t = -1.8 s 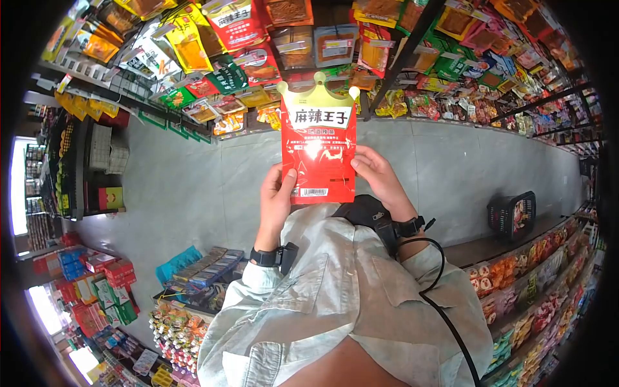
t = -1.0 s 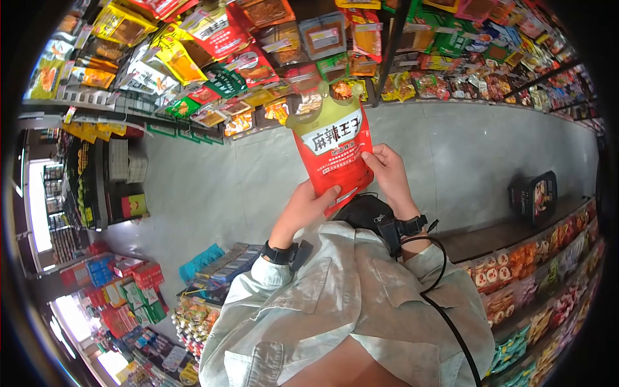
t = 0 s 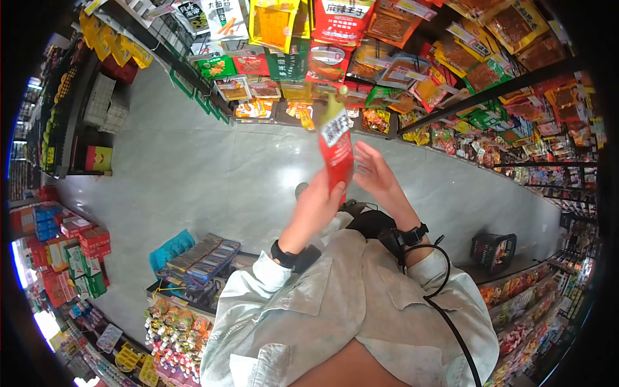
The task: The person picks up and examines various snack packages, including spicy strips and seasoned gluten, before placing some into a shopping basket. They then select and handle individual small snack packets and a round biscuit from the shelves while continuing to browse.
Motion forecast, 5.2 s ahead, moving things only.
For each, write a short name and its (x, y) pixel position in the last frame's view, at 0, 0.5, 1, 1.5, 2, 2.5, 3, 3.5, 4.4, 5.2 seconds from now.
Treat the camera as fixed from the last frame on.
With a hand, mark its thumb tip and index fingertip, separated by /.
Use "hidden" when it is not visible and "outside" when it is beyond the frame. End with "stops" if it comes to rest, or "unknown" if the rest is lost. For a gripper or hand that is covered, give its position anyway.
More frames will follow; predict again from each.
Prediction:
red crown-topped spicy strip packet: (337, 145) (344, 119) (351, 62) (357, 38) (349, 31) (351, 26) (352, 27) (355, 23) (346, 20) (346, 20)
left hand: (340, 185)/(336, 165) (342, 167)/(332, 132) (326, 56)/(318, 40) (344, 16)/(340, 13) (339, 8)/(339, 4) (341, 3)/outside outside outside (319, 21)/(316, 18) (324, 23)/(324, 21)
right hand: (354, 177)/(361, 143) (355, 129)/(348, 124) (359, 71)/(349, 71) (363, 44)/(353, 43) (355, 37)/(348, 37) (354, 31)/(349, 31) (353, 32)/(349, 32) (373, 29)/(373, 26) (401, 30)/(413, 33) (402, 36)/(401, 35)

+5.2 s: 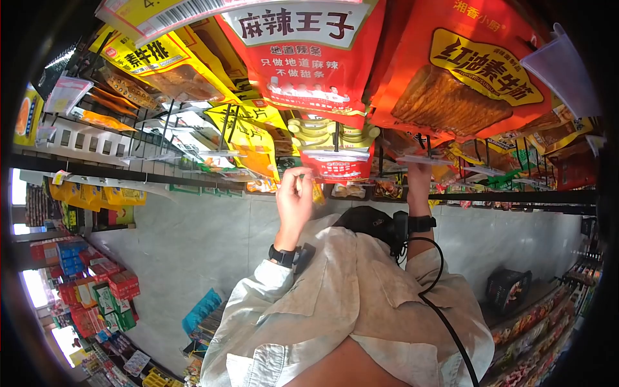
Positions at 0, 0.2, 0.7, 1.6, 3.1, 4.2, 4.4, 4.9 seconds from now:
orange spicy shreds packet: (406, 148) (407, 148) (408, 161) (408, 183) (378, 277) (407, 293) (410, 290) (406, 287)
left hand: (308, 176)/(308, 173) (307, 177)/(307, 174) (331, 181)/(331, 177) (390, 222)/(387, 207) (353, 293)/(357, 285) (388, 309)/(390, 297) (389, 304)/(390, 294) (383, 301)/(387, 292)
right hand: (408, 154)/(408, 150) (408, 155)/(410, 150) (418, 170)/(422, 160) (424, 193)/(423, 184) (392, 294)/(395, 283) (420, 301)/(420, 289) (421, 300)/(422, 288) (416, 299)/(416, 287)

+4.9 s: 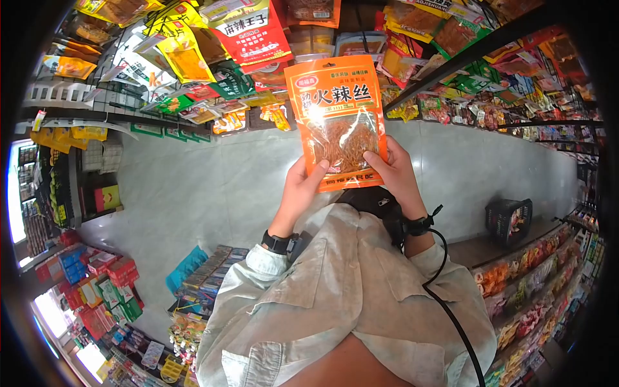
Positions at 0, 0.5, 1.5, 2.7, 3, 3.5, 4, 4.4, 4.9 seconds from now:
left hand: (324, 162)/(329, 153) (320, 168)/(325, 160) (326, 168)/(330, 160) (327, 173)/(333, 162) (327, 173)/(332, 164) (328, 175)/(332, 165) stops

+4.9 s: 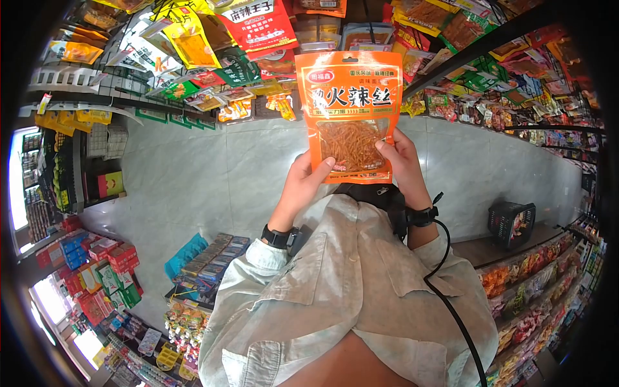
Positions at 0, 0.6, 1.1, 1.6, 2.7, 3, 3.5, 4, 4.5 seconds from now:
orange spicy shreds packet: (350, 118) (351, 118) (336, 102) (379, 112) (331, 106) (354, 127) (340, 76) (321, 23) (320, 4)
left hand: (332, 160)/(338, 153) (333, 159)/(339, 151) (329, 149)/(326, 133) (347, 162)/(349, 143) (331, 154)/(326, 124) (337, 164)/(339, 146) (316, 95)/(300, 68) (297, 50)/(293, 21) (301, 34)/(293, 3)
right hand: (378, 142)/(372, 132) (380, 140)/(372, 126) (367, 143)/(382, 112) (379, 134)/(370, 125) (363, 165)/(363, 125) (389, 139)/(390, 115) (366, 77)/(365, 58) (343, 28)/(345, 12) (344, 1)/outside

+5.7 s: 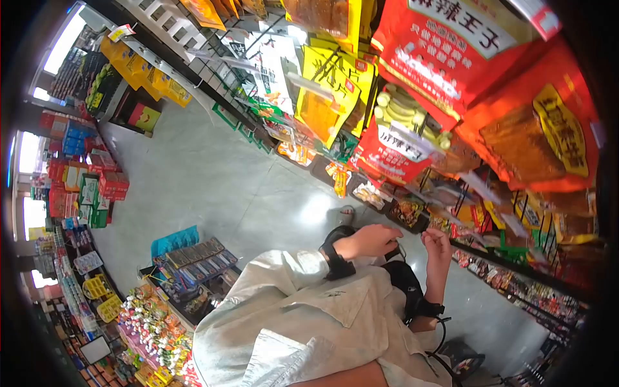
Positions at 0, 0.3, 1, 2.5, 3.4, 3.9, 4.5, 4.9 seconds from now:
yellow spicy slice packet: (324, 100) (324, 100) (324, 100) (331, 104) (254, 166) (242, 289) (239, 349) (280, 363)
left hand: (394, 244)/(401, 234) (360, 257)/(366, 248) (276, 283)/(281, 274) (278, 149)/(286, 136) (231, 168)/(241, 168) (205, 284)/(212, 285) (221, 330)/(232, 328) (268, 336)/(276, 335)
right hand: (428, 235)/(429, 229) (419, 270)/(420, 263) (312, 275)/(311, 270) (335, 130)/(338, 127) (242, 191)/(275, 207) (231, 279)/(248, 277) (226, 347)/(236, 343) (261, 358)/(275, 357)

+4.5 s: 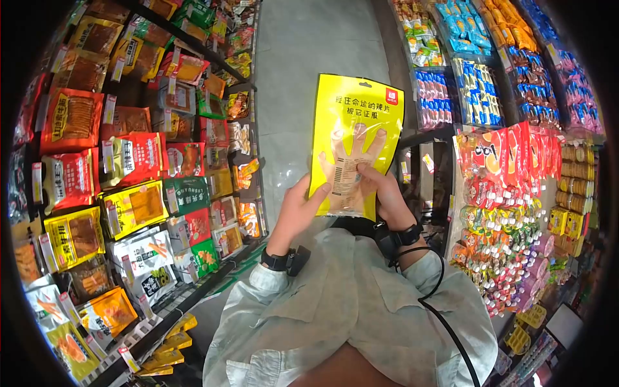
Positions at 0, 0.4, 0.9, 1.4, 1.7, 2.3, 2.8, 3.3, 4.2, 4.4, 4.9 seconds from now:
yellow spicy slice packet: (354, 147) (277, 81) (207, 85) (237, 67) (278, 61) (229, 218) (221, 298) (146, 250) (111, 232) (115, 231) (114, 227)
left hand: (328, 186)/(326, 174) (283, 131)/(284, 124) (246, 130)/(242, 123) (274, 120)/(263, 115) (307, 117)/(277, 118) (313, 201)/(262, 208) (276, 279)/(249, 266) (202, 256)/(194, 265) (148, 232)/(134, 237) (150, 231)/(137, 234) (145, 227)/(130, 232)
right hand: (361, 166)/(353, 156) (313, 113)/(311, 101) (252, 100)/(252, 94) (279, 89)/(277, 88) (314, 91)/(311, 91) (294, 210)/(272, 195) (249, 250)/(237, 247) (173, 219)/(167, 220) (135, 202)/(129, 201) (140, 201)/(133, 200) (140, 202)/(128, 196)

